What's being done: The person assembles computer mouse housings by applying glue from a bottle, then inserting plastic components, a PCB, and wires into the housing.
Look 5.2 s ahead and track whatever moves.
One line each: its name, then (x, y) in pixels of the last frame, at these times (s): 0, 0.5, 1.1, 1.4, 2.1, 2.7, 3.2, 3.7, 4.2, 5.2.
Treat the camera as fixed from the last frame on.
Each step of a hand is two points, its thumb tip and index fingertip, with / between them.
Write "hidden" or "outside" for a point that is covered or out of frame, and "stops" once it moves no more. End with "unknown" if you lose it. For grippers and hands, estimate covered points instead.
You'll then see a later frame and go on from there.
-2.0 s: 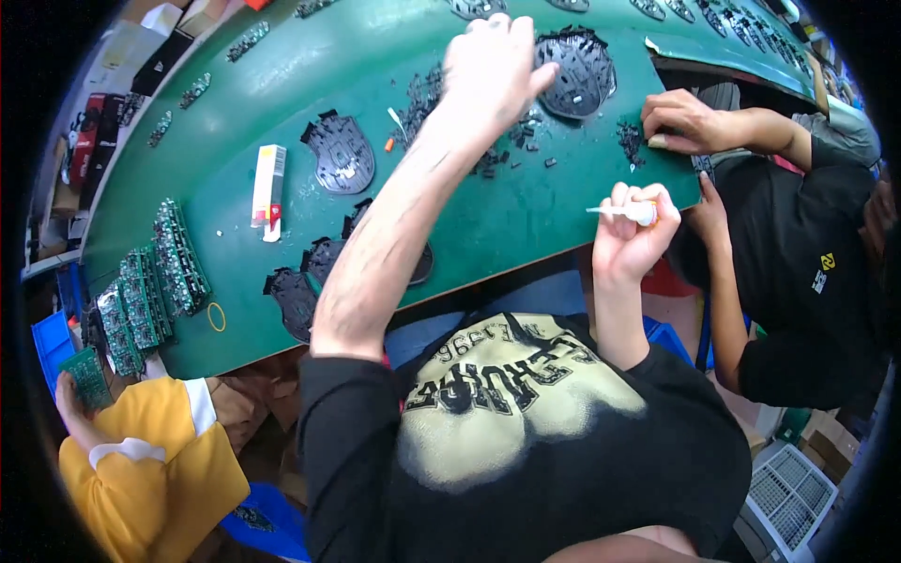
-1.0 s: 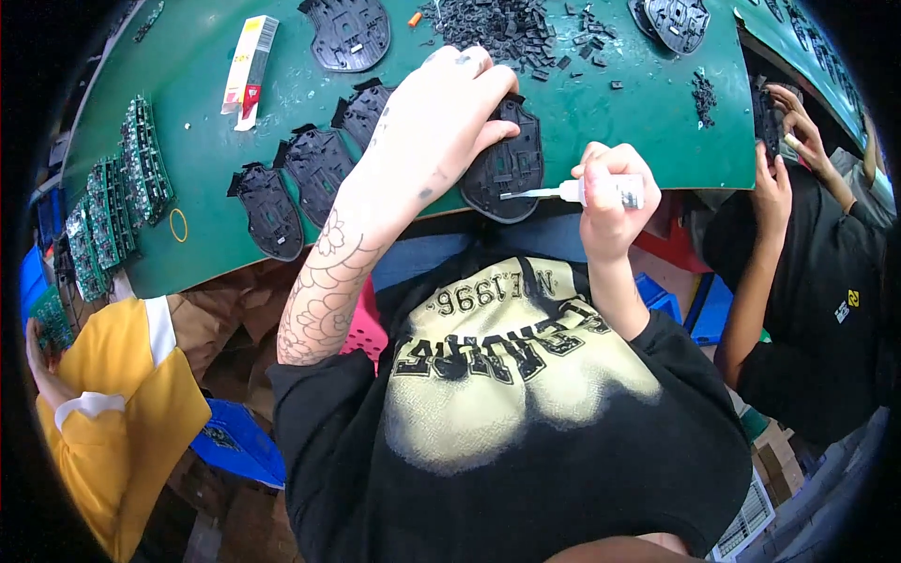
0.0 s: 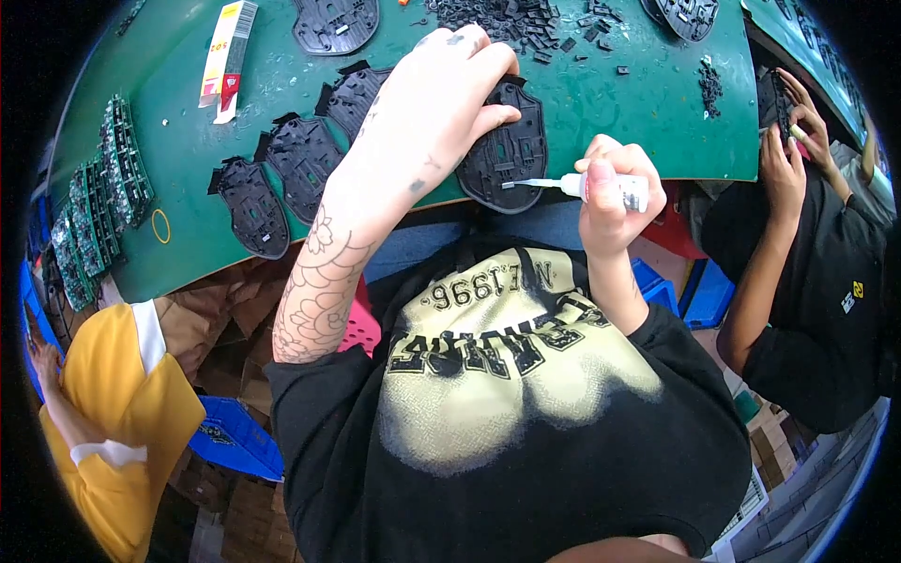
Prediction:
small white glue bottle: (602, 187) (626, 172) outside outside outside stops
black mouse housing: (504, 149) (489, 139) (258, 239) (254, 242) (278, 171) (302, 120) (307, 132) (244, 64) (239, 13) hidden
left hand: (507, 107)/(505, 70) (500, 102)/(496, 62) (293, 202)/(262, 141) (285, 224)/(262, 155) (285, 162)/(276, 104) (291, 115)/(292, 70) (311, 115)/(303, 76) (322, 62)/(302, 33) (350, 16)/outside unknown
right hand: (582, 160)/(593, 176) (633, 153)/(622, 150) outside outside unknown

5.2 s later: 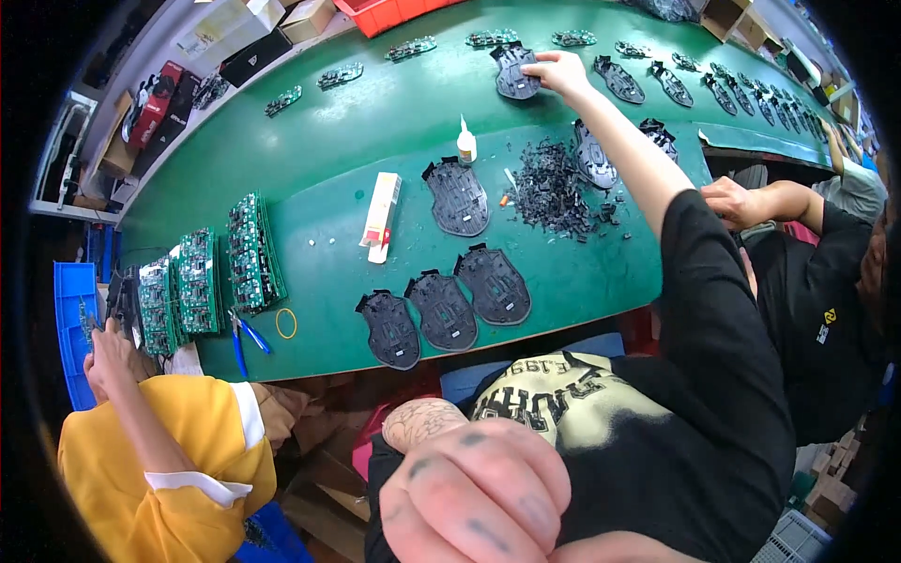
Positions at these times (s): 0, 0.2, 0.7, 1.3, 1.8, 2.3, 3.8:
black mouse housing: (493, 284) (493, 284) (493, 284) (493, 284) (505, 275) (504, 276) (506, 66)
left hand: outside outside outside (479, 272)/(465, 241) (482, 265)/(468, 235) (478, 267)/(456, 238) (437, 287)/(415, 254)
right hand: (520, 71)/(532, 62) (519, 70)/(534, 64) (536, 163)/(537, 156) (555, 186)/(558, 179) (575, 175)/(557, 161) (564, 180)/(557, 175) (520, 62)/(524, 54)

